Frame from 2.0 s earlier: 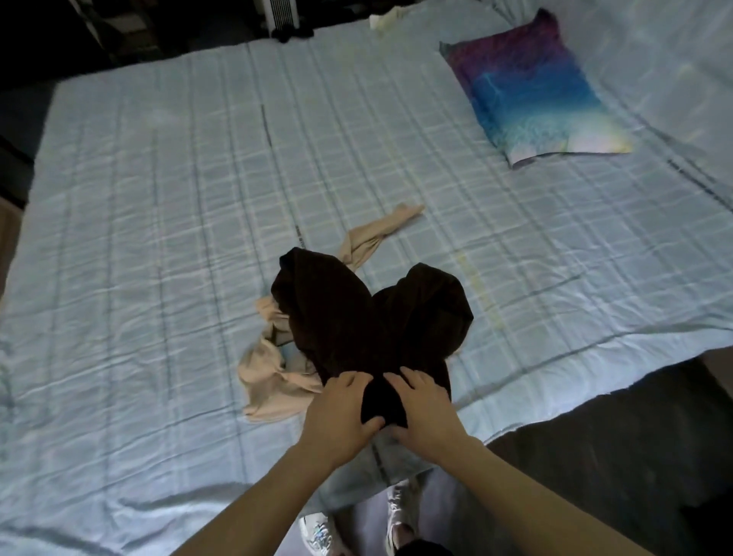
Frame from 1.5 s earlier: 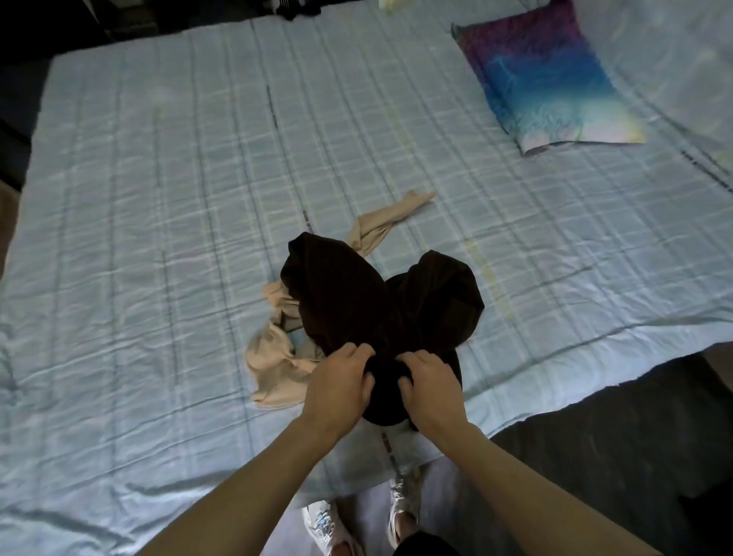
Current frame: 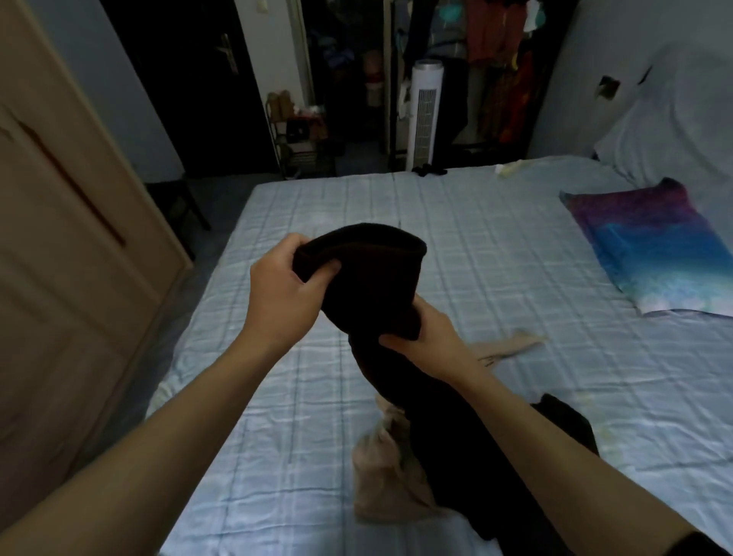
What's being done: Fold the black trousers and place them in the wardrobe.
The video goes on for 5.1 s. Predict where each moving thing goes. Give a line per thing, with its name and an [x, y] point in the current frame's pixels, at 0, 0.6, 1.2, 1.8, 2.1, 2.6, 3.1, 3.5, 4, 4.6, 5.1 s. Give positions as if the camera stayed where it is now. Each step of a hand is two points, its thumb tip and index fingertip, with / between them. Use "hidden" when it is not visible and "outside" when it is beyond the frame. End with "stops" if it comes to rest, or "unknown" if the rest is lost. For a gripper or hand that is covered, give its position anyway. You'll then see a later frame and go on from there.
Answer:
black trousers: [424, 401] [285, 362] [261, 338] [291, 376] [320, 383] [326, 388] [290, 352] [280, 369] [297, 378] [300, 388] [253, 381]
left hand: [335, 259]/[325, 260] [118, 210]/[109, 209] [155, 261]/[140, 255] [242, 349]/[239, 341] [289, 392]/[285, 365] [296, 411]/[302, 378] [237, 307]/[244, 298] [204, 329]/[210, 317] [268, 377]/[272, 363] [307, 451]/[309, 432] [303, 486]/[290, 400]
right hand: [379, 338]/[386, 302] [295, 323]/[294, 325] [242, 262]/[247, 249] [320, 358]/[331, 348] [346, 415]/[366, 382] [351, 407]/[364, 374] [309, 349]/[311, 327] [283, 358]/[279, 347] [347, 426]/[359, 401] [354, 454]/[356, 428] [284, 399]/[291, 384]

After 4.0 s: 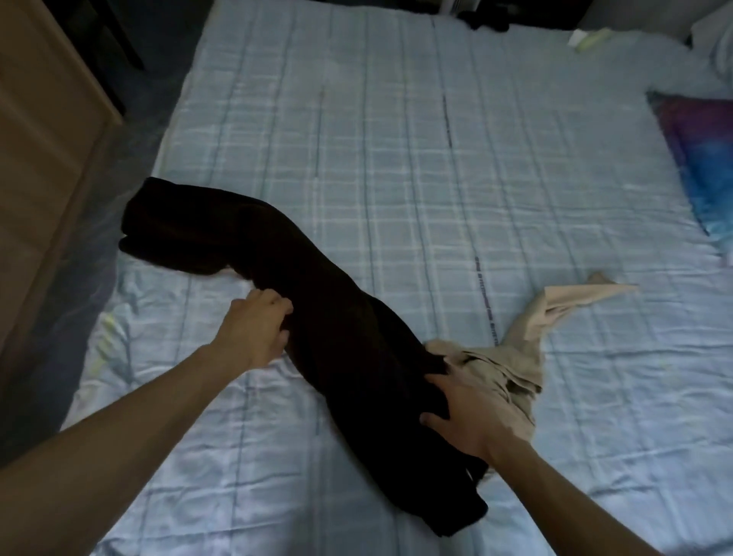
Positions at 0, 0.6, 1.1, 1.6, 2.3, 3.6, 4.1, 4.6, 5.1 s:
black trousers: [332, 332] [347, 354] [307, 385] [251, 406] [152, 516] hidden hidden hidden hidden
left hand: [287, 330]/[289, 306] [365, 451]/[361, 417] outside/[377, 417] [255, 495]/[260, 406] outside/[58, 409] unknown
right hand: [418, 412]/[425, 370] [433, 455]/[431, 416] [365, 414]/[371, 383] outside/[306, 422] [313, 497]/[295, 450] unknown

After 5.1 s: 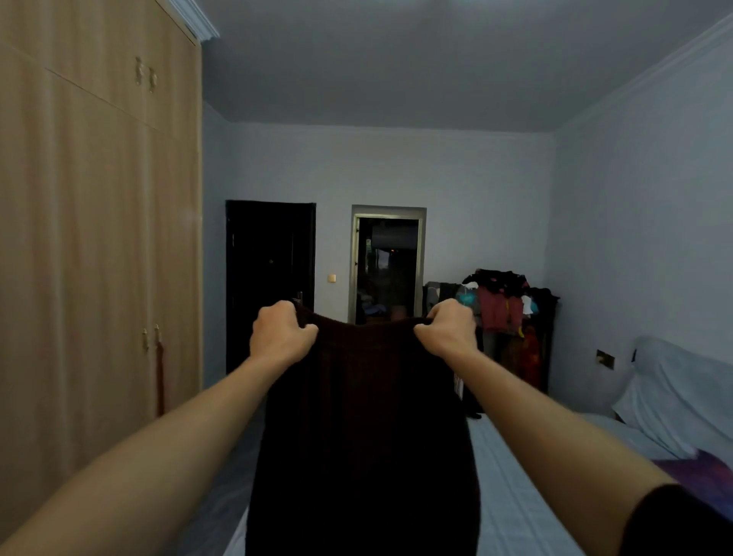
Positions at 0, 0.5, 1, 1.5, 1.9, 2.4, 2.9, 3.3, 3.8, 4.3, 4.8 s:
black trousers: [366, 453] [364, 504] [365, 509] [346, 522] [333, 535] [369, 538] [405, 555] outside outside outside outside
left hand: [310, 327]/[300, 329] [372, 375]/[365, 376] [332, 372]/[329, 370] [317, 352]/[320, 351] [311, 360]/[312, 360] [330, 418]/[332, 378] [392, 434]/[380, 410] [363, 426]/[368, 417] [358, 439]/[355, 435] [371, 426]/[376, 425] [392, 468]/[390, 417]
right hand: [423, 330]/[426, 332] [380, 360]/[384, 364] [405, 375]/[403, 374] [407, 441]/[393, 392] [355, 463]/[357, 441] [375, 409]/[385, 408] [390, 421]/[390, 418] [385, 434]/[390, 432] [389, 433]/[403, 441] [382, 409]/[389, 429] [420, 460]/[397, 429]

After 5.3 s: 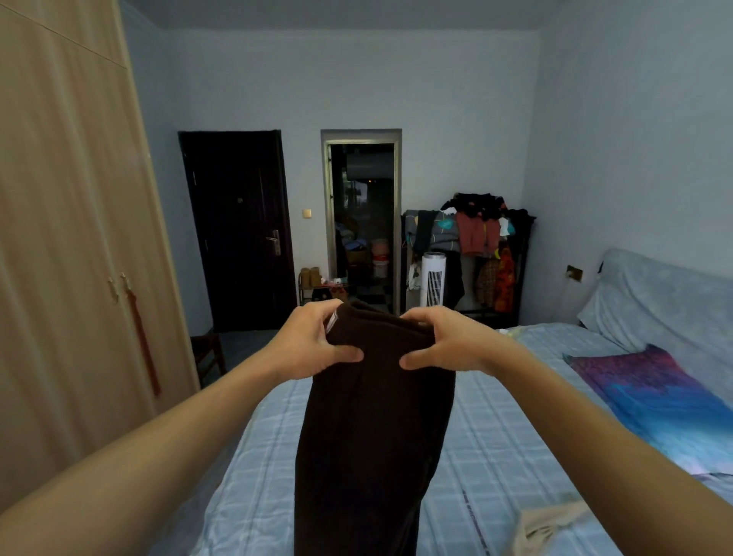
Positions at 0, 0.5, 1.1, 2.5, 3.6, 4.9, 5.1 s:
black trousers: [369, 441] [341, 418] [319, 324] [355, 306] [327, 372] outside outside
left hand: [363, 356]/[361, 324] [320, 320]/[323, 286] [232, 147]/[195, 106] [316, 149]/[295, 136] [293, 252]/[284, 228] [303, 484]/[310, 460] [294, 549]/[300, 513]
right hand: [397, 359]/[388, 330] [372, 345]/[378, 319] [353, 159]/[343, 119] [400, 161]/[393, 139] [348, 252]/[352, 236] [364, 477]/[357, 445] [358, 538]/[350, 499]

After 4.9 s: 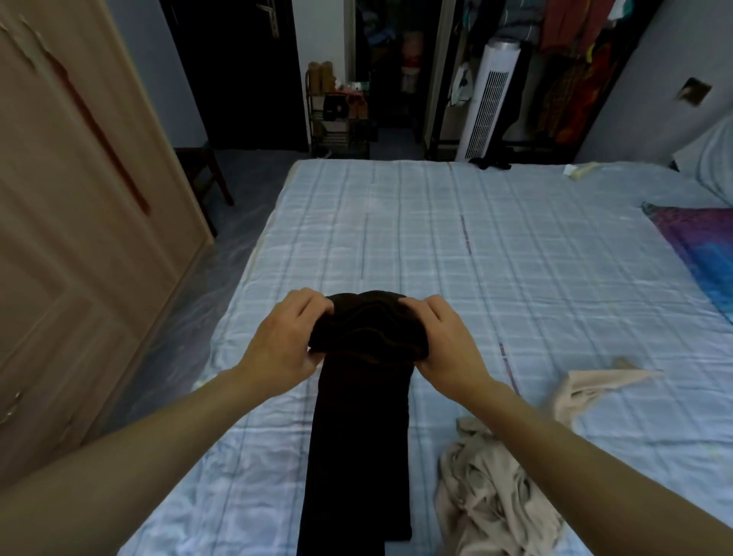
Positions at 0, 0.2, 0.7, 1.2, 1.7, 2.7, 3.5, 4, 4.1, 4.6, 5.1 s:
black trousers: [362, 424] [359, 425] [363, 430] [365, 441] stops
left hand: [321, 346]/[331, 317] [310, 424]/[318, 387] [303, 545]/[315, 505] outside [352, 472]/[348, 434] [364, 370]/[356, 338] [363, 359]/[352, 331] [358, 445]/[352, 412] [354, 470]/[349, 434] outside/[334, 516] [315, 531]/[339, 518]
right hand: [410, 343]/[403, 301] [399, 417]/[391, 371] [398, 530]/[386, 479] outside/[384, 528] [352, 466]/[358, 429] [365, 379]/[373, 349] [360, 370]/[368, 342] [367, 428]/[368, 400] [368, 456]/[367, 422] outside/[371, 520] [386, 542]/[369, 497]

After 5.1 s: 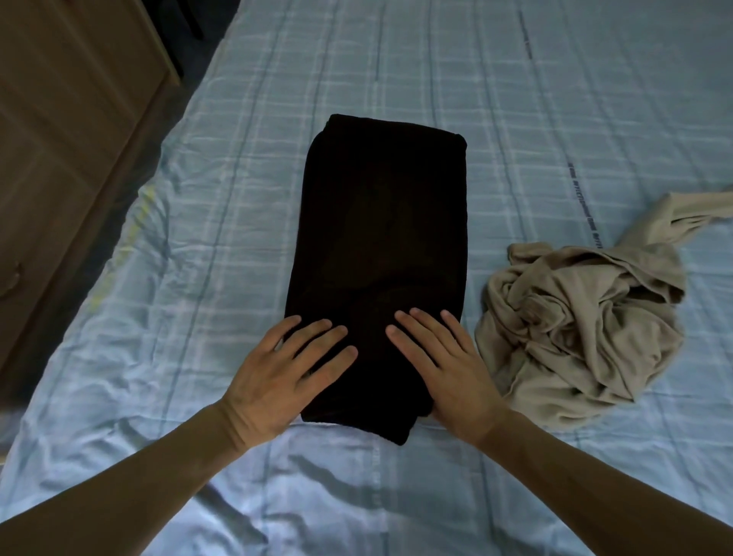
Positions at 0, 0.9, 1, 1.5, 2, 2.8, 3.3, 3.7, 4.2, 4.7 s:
black trousers: [380, 275] [385, 245] [383, 262] [383, 277] [386, 208] [382, 147] [383, 145] [383, 145] [383, 145] [384, 114]
left hand: [315, 356]/[349, 344] [341, 270]/[325, 188] [339, 329]/[334, 244] [325, 347]/[355, 331] [356, 291]/[325, 170] [381, 102]/[372, 91] [375, 106]/[366, 92] [382, 104]/[371, 79] [327, 211]/[368, 149] [354, 160]/[359, 98]
right hand: [412, 379]/[393, 320] [418, 307]/[415, 240] [426, 340]/[415, 268] [434, 361]/[407, 308] [427, 244]/[444, 170] [415, 95]/[426, 44] [390, 113]/[396, 95] [393, 113]/[398, 96] [396, 110]/[404, 89] [407, 179]/[419, 106]

